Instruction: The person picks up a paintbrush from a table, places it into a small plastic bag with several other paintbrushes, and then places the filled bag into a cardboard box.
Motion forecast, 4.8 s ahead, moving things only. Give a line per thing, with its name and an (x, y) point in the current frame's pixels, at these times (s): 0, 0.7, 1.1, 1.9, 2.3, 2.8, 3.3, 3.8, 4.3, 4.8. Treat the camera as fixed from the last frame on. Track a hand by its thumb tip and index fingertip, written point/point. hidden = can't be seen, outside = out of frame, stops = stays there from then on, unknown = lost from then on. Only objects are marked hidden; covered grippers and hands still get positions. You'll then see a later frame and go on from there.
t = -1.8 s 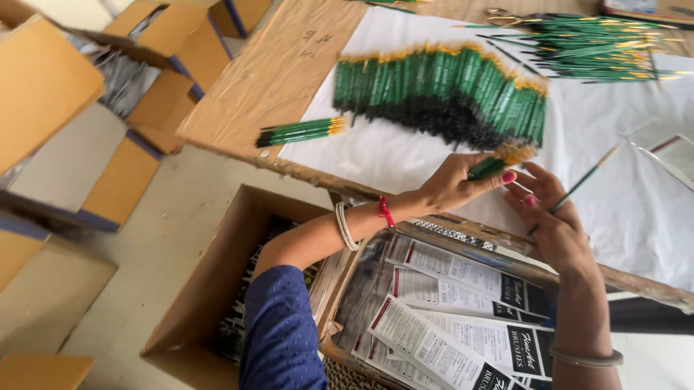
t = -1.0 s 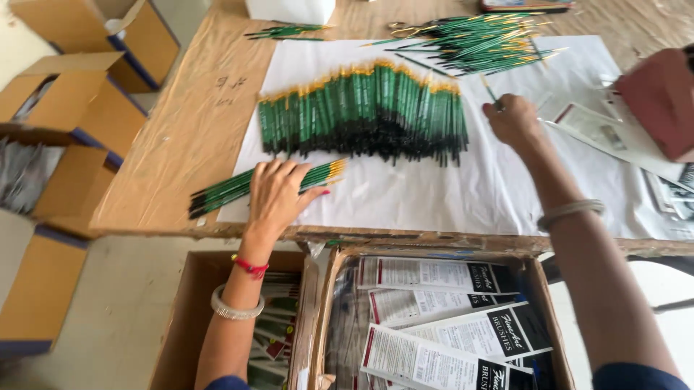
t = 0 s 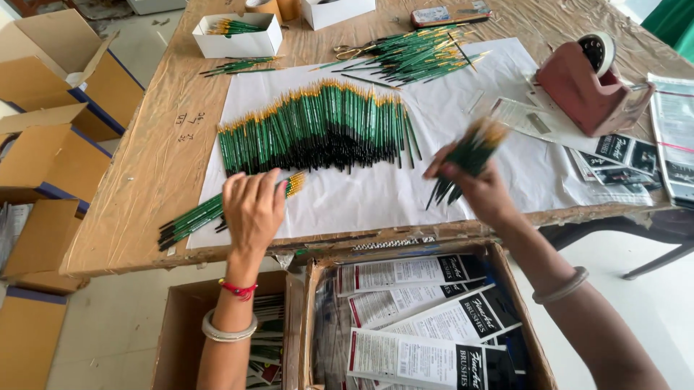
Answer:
bunch of green paintbrushes: (464, 163) (424, 177) stops
left hand: (289, 183)/(280, 169) (444, 202)/(442, 189) (440, 201)/(438, 192) (435, 197)/(437, 188) (436, 199)/(435, 193) (441, 201)/(438, 192) (435, 194)/(437, 190) (437, 200)/(435, 192) stops
right hand: (443, 168)/(436, 160) (413, 211)/(409, 198) (414, 209)/(409, 201) (415, 210)/(411, 195) (415, 209)/(412, 192) (414, 210)/(409, 199) stops

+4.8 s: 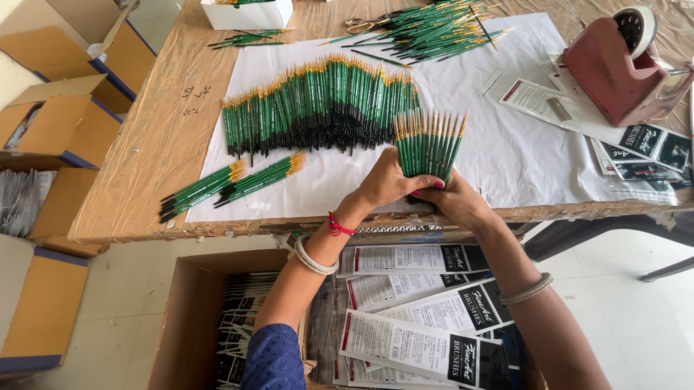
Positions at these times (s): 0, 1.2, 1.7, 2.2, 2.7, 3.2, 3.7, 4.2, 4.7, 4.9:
few green paintbrushes: hidden hidden (335, 76) (372, 144) (372, 145) (377, 146) (322, 95) (377, 132) stops
left hand: (441, 184)/(439, 171) (433, 163)/(436, 160) (344, 90)/(353, 83) (409, 154)/(395, 160) (406, 153)/(403, 154) (409, 156)/(405, 151) (316, 78)/(328, 96) (407, 132)/(410, 125) (404, 129)/(406, 131) (406, 129)/(405, 135)
right hand: (415, 189)/(409, 178) (411, 188)/(405, 182) (406, 192)/(396, 183) (404, 192)/(398, 174) (405, 190)/(398, 170) (404, 190)/(398, 170) (401, 194)/(390, 180) stops

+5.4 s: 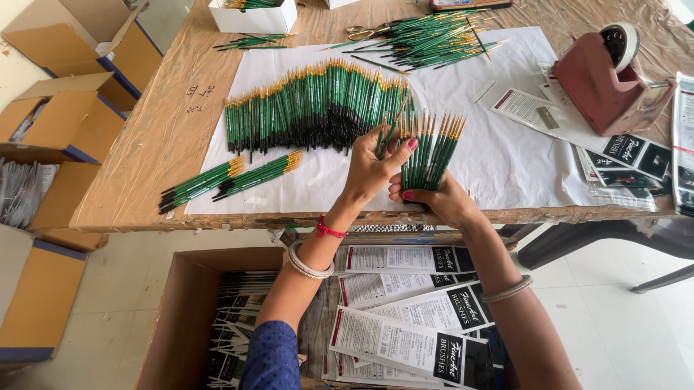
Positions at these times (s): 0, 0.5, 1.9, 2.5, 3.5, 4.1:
bunch of green paintbrushes: (425, 160) (427, 163) (422, 167) (422, 166) (424, 179) (428, 164)
few green paintbrushes: (385, 139) (326, 99) (405, 136) (400, 133) (452, 28) hidden
left hand: (413, 144)/(409, 143) (328, 76)/(341, 88) (450, 155)/(446, 148) (441, 141)/(443, 126) (439, 44)/(456, 21) (420, 153)/(417, 144)
right hand: (405, 192)/(397, 177) (405, 194)/(395, 183) (406, 194)/(398, 189) (406, 192)/(396, 188) (406, 203)/(396, 202) (406, 193)/(396, 183)

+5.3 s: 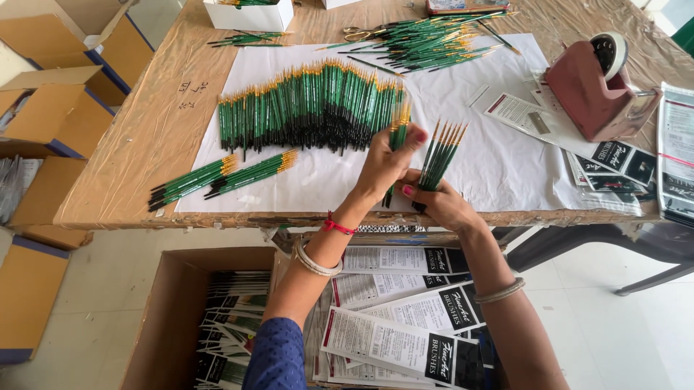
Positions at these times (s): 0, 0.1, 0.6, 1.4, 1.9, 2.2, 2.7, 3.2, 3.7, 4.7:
bunch of green paintbrushes: (418, 165) (416, 160) (410, 161) (310, 180) (311, 184) (313, 183) (310, 177) (300, 182) stops
bunch of green paintbrushes: hidden hidden hidden hidden hidden (428, 115) (505, 85) (426, 158) (420, 157) (413, 157)
pair of green paintbrushes: hidden hidden hidden (445, 145) (431, 112) hidden hidden hidden hidden hidden
left hand: (410, 133)/(409, 152) (437, 150)/(436, 147) (439, 161)/(433, 154) (343, 194)/(315, 178) (340, 192)/(318, 168) (341, 191)/(319, 168) (329, 169)/(318, 161) (422, 159)/(424, 159) (440, 183)/(445, 176) (432, 183)/(440, 171)
right hand: (406, 188)/(396, 179) (406, 188)/(396, 179) (402, 193)/(398, 186) (440, 160)/(432, 164) (417, 107)/(434, 112) (426, 110)/(430, 113) (477, 82)/(479, 75) (409, 184)/(402, 187) (406, 191)/(411, 162) (401, 192)/(402, 171)

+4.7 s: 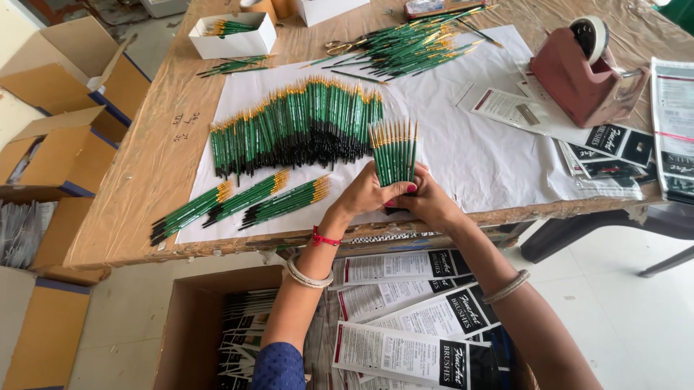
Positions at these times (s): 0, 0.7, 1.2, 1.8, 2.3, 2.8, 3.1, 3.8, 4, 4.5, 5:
left hand: (414, 187)/(421, 175) (415, 187)/(423, 174) (420, 189)/(424, 175) (419, 187)/(421, 178) (418, 186)/(422, 177) (371, 144)/(380, 138) (388, 155)/(384, 144) (398, 149)/(397, 149) (397, 149)/(393, 154) (407, 150)/(403, 149) (411, 153)/(410, 152)
right hand: (389, 199)/(387, 178) (391, 197)/(389, 175) (394, 197)/(393, 172) (395, 196)/(397, 174) (394, 196)/(396, 173) (389, 194)/(376, 187) (390, 194)/(377, 185) stops

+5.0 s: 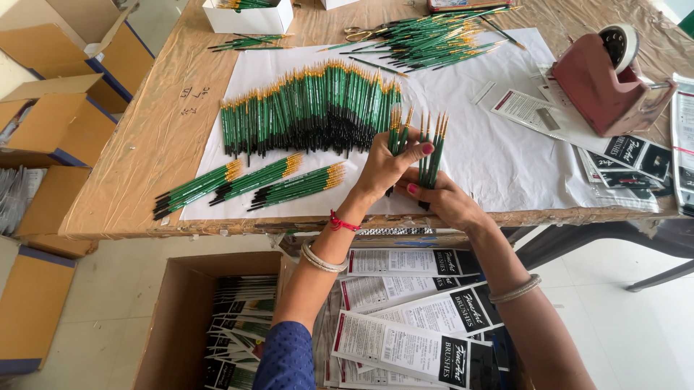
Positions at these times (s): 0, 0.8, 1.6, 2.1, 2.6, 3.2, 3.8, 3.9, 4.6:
bunch of green paintbrushes: (415, 159) (403, 158) (392, 168) (382, 180) (382, 181) (379, 178) (372, 173) (372, 171) (352, 179)
bunch of green paintbrushes: hidden hidden hidden hidden hidden (409, 110) (482, 81) (511, 77) (427, 154)
single green paintbrush: hidden hidden (469, 144) (423, 105) (417, 101) hidden hidden hidden hidden
left hand: (432, 149)/(431, 148) (429, 148)/(429, 146) (408, 169)/(392, 169) (408, 189)/(386, 171) (406, 186)/(382, 167) (402, 184)/(382, 164) (395, 176)/(376, 159) (395, 174)/(376, 159) (432, 167)/(440, 158)
right hand: (409, 190)/(393, 173) (408, 187)/(394, 170) (464, 147)/(456, 144) (413, 107)/(423, 115) (419, 101)/(425, 100) (403, 108)/(419, 106) (463, 83)/(471, 90) (496, 68)/(483, 82) (411, 180)/(408, 180)

